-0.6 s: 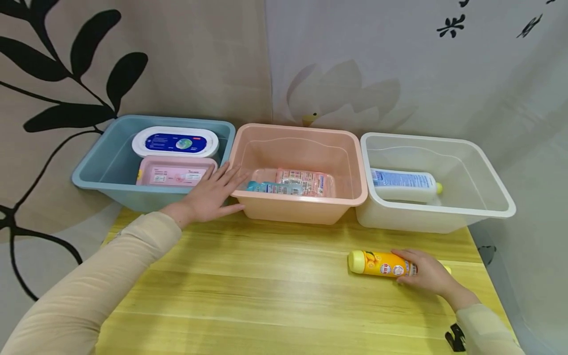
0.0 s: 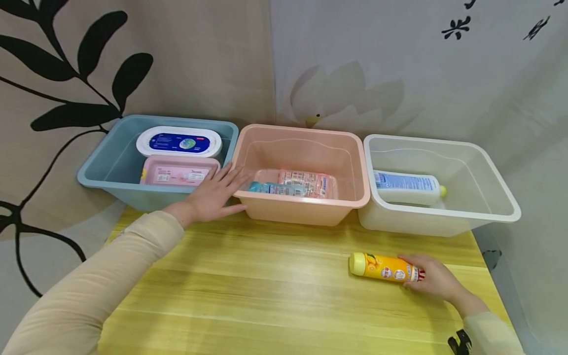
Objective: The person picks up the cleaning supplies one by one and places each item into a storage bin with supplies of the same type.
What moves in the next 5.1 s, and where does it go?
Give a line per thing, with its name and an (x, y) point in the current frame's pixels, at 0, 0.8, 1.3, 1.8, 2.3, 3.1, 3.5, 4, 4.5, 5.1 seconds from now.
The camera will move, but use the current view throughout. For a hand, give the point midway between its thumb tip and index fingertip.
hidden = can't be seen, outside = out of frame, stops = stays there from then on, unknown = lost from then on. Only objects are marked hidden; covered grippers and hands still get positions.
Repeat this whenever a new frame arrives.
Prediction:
yellow dish soap bottle: (398, 269) (401, 262) (415, 250) (431, 229) (440, 199) (438, 164) (436, 158) (435, 164) (428, 170) (416, 177)
right hand: (395, 270) (402, 263) (420, 251) (436, 233) (445, 201) (440, 168) (438, 162) (437, 166) (429, 169) (412, 174)

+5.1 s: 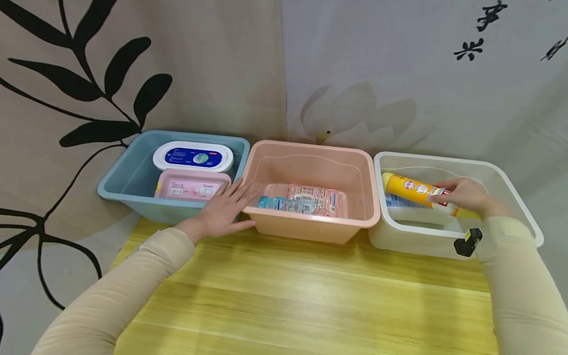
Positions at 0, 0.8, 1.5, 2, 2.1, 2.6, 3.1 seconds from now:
yellow dish soap bottle: (428, 195) (419, 204) (414, 203) (414, 205) (414, 206) (419, 216) (424, 226)
right hand: (425, 192) (411, 202) (408, 206) (407, 209) (407, 210) (400, 205) (403, 202)

